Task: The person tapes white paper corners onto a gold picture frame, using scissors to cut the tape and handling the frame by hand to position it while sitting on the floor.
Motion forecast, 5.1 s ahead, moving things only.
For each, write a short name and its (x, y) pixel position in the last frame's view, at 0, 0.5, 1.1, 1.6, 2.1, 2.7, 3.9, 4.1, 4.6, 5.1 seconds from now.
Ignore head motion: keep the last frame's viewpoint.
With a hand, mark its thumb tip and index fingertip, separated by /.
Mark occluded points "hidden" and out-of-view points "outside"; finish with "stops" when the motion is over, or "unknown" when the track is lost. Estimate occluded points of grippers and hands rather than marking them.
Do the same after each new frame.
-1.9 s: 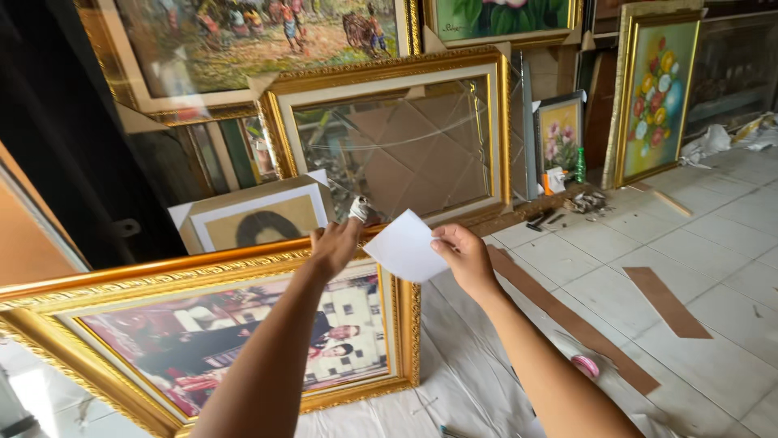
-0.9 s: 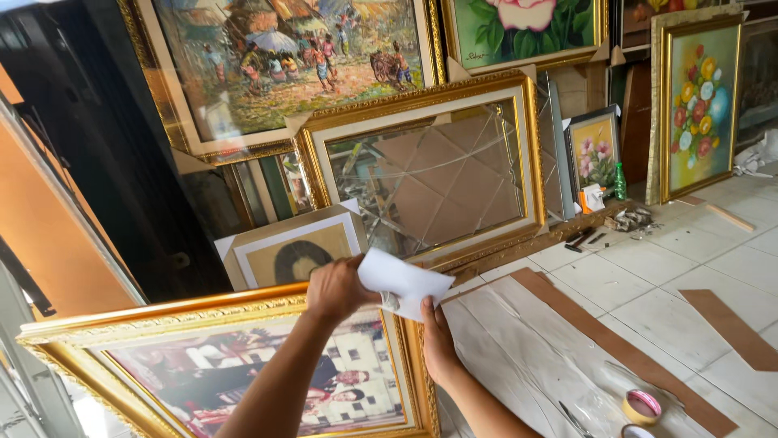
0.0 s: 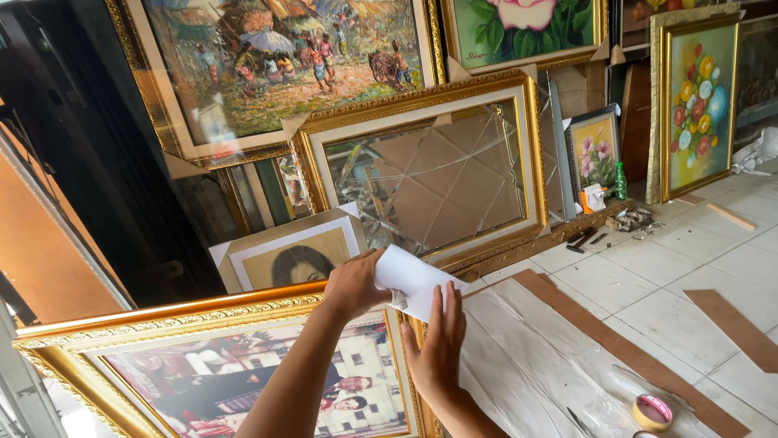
gold picture frame with couple photo: (237, 377) (239, 375) (246, 364) (236, 366) (236, 378) (224, 400) (292, 387) (319, 386) (323, 376) (273, 425)
white paper piece: (416, 282) (399, 273) (401, 271) (400, 273) (409, 286) (404, 296) (399, 291) (388, 285) (383, 275) (409, 346)
metal stapler with blue tips: outside outside outside outside outside outside outside outside outside (497, 394)
left hand: (394, 304)/(395, 270) (393, 290)/(385, 268) (399, 299)/(390, 264) (385, 307)/(400, 275) (390, 320)/(400, 282) (392, 325)/(394, 285) (393, 330)/(402, 301) (369, 319)/(381, 293) (360, 309)/(377, 287) (398, 391)/(403, 343)
right hand: (408, 327)/(438, 289) (410, 300)/(431, 271) (401, 288)/(420, 259) (407, 292)/(417, 278) (407, 325)/(416, 304) (415, 326)/(426, 293) (463, 403)/(474, 369) outside/(505, 436) outside (459, 375)/(466, 335)

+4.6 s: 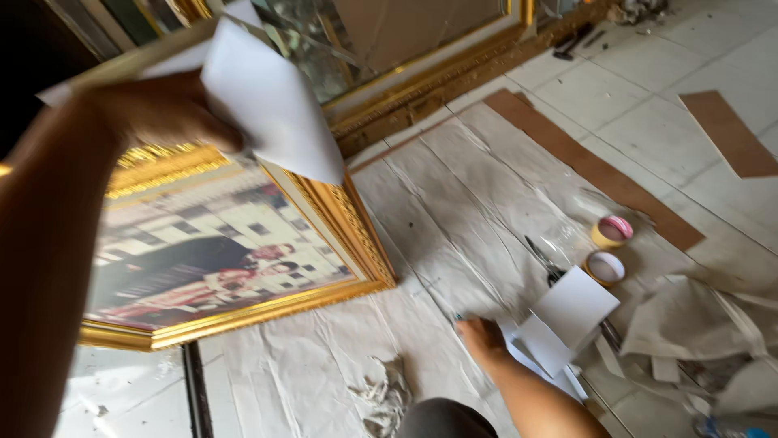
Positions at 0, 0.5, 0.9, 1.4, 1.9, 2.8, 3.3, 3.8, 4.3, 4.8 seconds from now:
gold picture frame with couple photo: (201, 255) (117, 332) outside outside outside outside (10, 389) (75, 325) (73, 318) (73, 300)
white paper piece: (270, 103) (315, 205) (345, 347) outside outside outside (287, 227) (300, 179) (296, 148) (293, 132)
metal stapler with blue tips: (462, 324) (422, 247) (398, 302) (424, 417) (429, 422) outside (351, 200) (383, 201) (367, 152) (341, 140)
left hand: (239, 160)/(268, 125) (300, 266)/(311, 201) (308, 389)/(362, 315) outside outside outside (214, 232)/(225, 212) (268, 185)/(270, 168) (252, 136)/(260, 130) (251, 104)/(260, 101)
right hand: (454, 330)/(458, 345) (396, 231)/(406, 180) (413, 306)/(397, 275) (428, 425)/(406, 385) (442, 423)/(413, 403) outside/(368, 420) (317, 236)/(343, 201) (359, 143)/(342, 144) (327, 103)/(342, 119) (302, 83)/(327, 105)

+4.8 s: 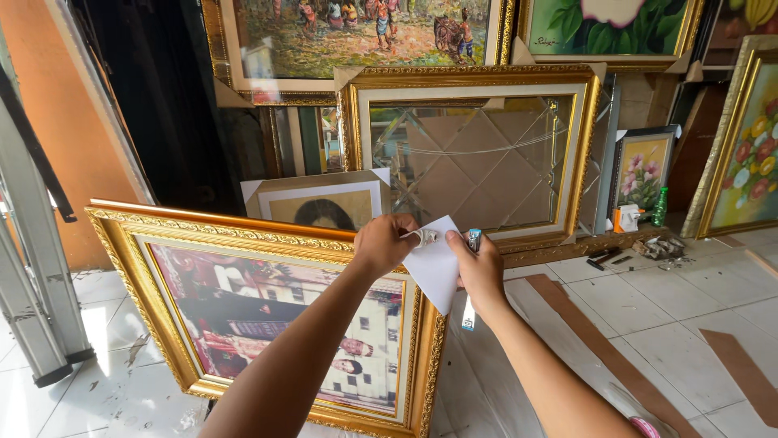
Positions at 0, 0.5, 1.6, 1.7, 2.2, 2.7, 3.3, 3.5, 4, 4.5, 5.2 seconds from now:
gold picture frame with couple photo: (267, 322) (267, 324) (271, 338) (266, 342) outside outside outside outside outside outside (271, 370)
white paper piece: (434, 262) (439, 267) (440, 292) (438, 298) outside outside outside outside outside outside (408, 324)
metal stapler with blue tips: (470, 277) (465, 256) (474, 289) (477, 300) (440, 409) outside outside outside outside outside (496, 325)
left hand: (425, 241)/(426, 240) (424, 229)/(407, 224) (455, 259)/(438, 256) (454, 268)/(438, 267) outside outside outside outside outside outside (288, 334)/(288, 292)
right hand: (447, 236)/(454, 251) (441, 246)/(443, 235) (444, 259)/(447, 253) (448, 270)/(454, 265) (449, 432)/(422, 399) outside outside outside outside outside (440, 345)/(431, 314)

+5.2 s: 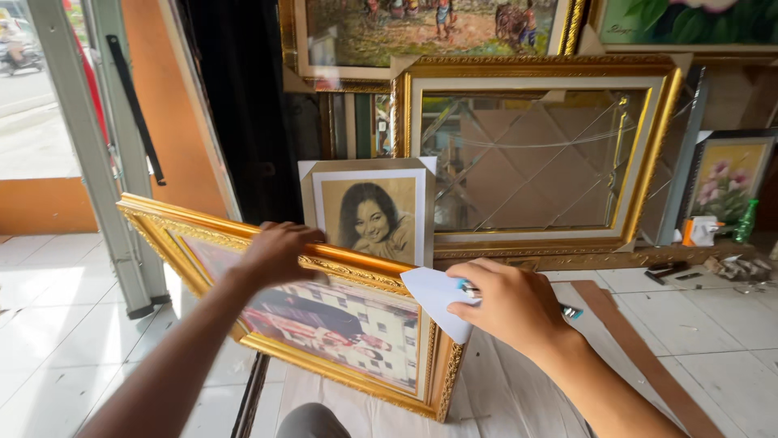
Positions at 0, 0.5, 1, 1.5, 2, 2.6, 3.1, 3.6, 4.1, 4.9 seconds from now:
gold picture frame with couple photo: (310, 310) (365, 293) (490, 286) (502, 287) (510, 304) (504, 297) (504, 295) (497, 304) (521, 299) (525, 298)
white paper piece: (438, 299) (527, 246) (681, 197) stops
white paper piece: hidden hidden hidden hidden hidden outside outside (506, 270) (387, 254) (394, 248)
metal stapler with blue tips: (517, 299) (568, 224) (558, 187) (569, 196) outside outside outside (538, 257) (387, 251) (461, 245)
left hand: (326, 284)/(330, 249) (362, 234)/(351, 214) (530, 227)/(511, 209) (513, 233)/(507, 212) (523, 265)/(506, 210) (512, 236)/(487, 203) (516, 247)/(493, 195) (432, 186)/(427, 202) (389, 265)/(382, 263) (410, 285)/(382, 270)
right hand: (460, 311)/(455, 282) (514, 249)/(511, 222) (562, 214)/(544, 183) (563, 220)/(555, 188) (592, 381)/(597, 389) outside outside (536, 270)/(519, 247) (397, 239)/(383, 232) (441, 252)/(448, 236)

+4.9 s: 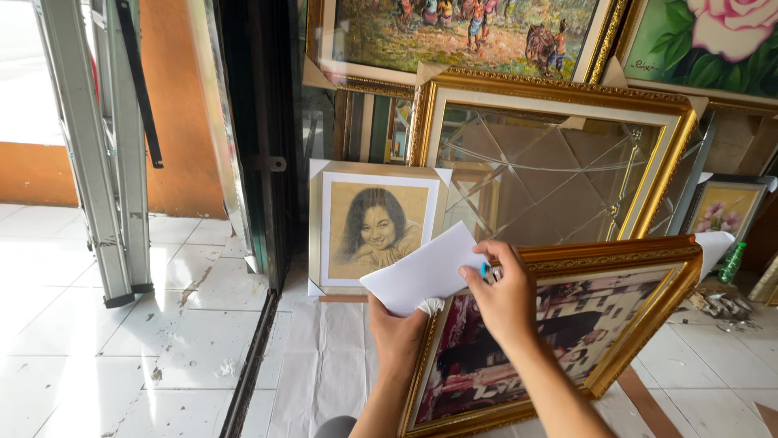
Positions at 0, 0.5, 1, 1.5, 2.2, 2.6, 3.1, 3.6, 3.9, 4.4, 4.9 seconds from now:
gold picture frame with couple photo: (553, 335) (545, 344) (545, 341) (540, 332) (560, 365) (576, 408) outside outside outside outside outside
white paper piece: (423, 270) (432, 276) (424, 282) (427, 295) (487, 361) (523, 423) outside outside outside outside outside
metal stapler with blue tips: (489, 271) (498, 273) (505, 295) (512, 288) (575, 315) (552, 369) outside outside outside outside outside
left hand: (432, 308)/(400, 287) (436, 315)/(425, 304) (438, 318)/(423, 315) (452, 319)/(422, 308) (472, 405)/(487, 360) outside/(518, 415) outside outside outside outside outside
right hand: (467, 277)/(476, 261) (481, 278)/(479, 261) (471, 300)/(447, 253) (466, 308)/(439, 269) (515, 318)/(513, 322) (576, 403)/(563, 386) outside/(588, 433) outside outside outside outside

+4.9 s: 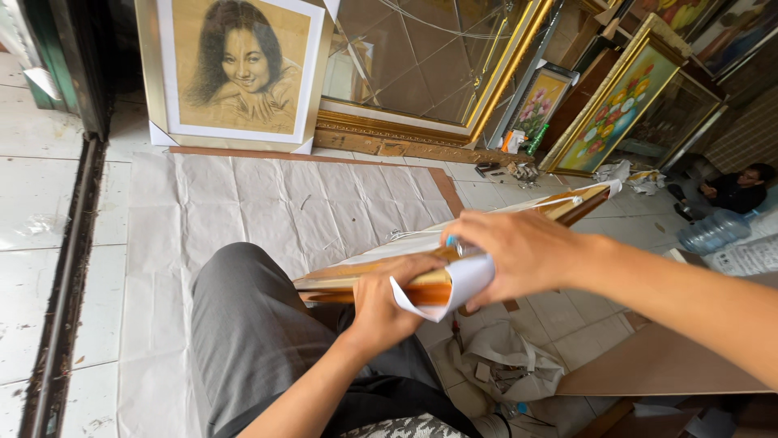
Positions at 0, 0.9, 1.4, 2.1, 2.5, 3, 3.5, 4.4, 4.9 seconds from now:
gold picture frame with couple photo: (450, 255) (420, 152) (427, 147) (436, 166) (445, 170) (464, 184) (418, 270) (409, 288) (451, 215)
white paper piece: (452, 287) (345, 124) (344, 125) (344, 139) (359, 147) (385, 162) (318, 264) (320, 293) (320, 156)
metal stapler with blue tips: (453, 243) (345, 71) (344, 75) (366, 99) (367, 114) (359, 120) (322, 193) (365, 246) (404, 136)
left hand: (439, 308)/(447, 274) (322, 135)/(325, 130) (311, 114)/(327, 132) (328, 133)/(326, 137) (337, 127)/(349, 128) (319, 161)/(342, 172) (260, 246)/(298, 244) (251, 276)/(284, 275) (251, 152)/(268, 159)
right hand: (469, 317)/(451, 251) (318, 90)/(341, 92) (323, 119)/(374, 96) (343, 138)/(325, 111) (348, 147)/(360, 120) (351, 151)/(344, 131) (333, 221)/(308, 187) (326, 231)/(320, 260) (396, 195)/(404, 143)

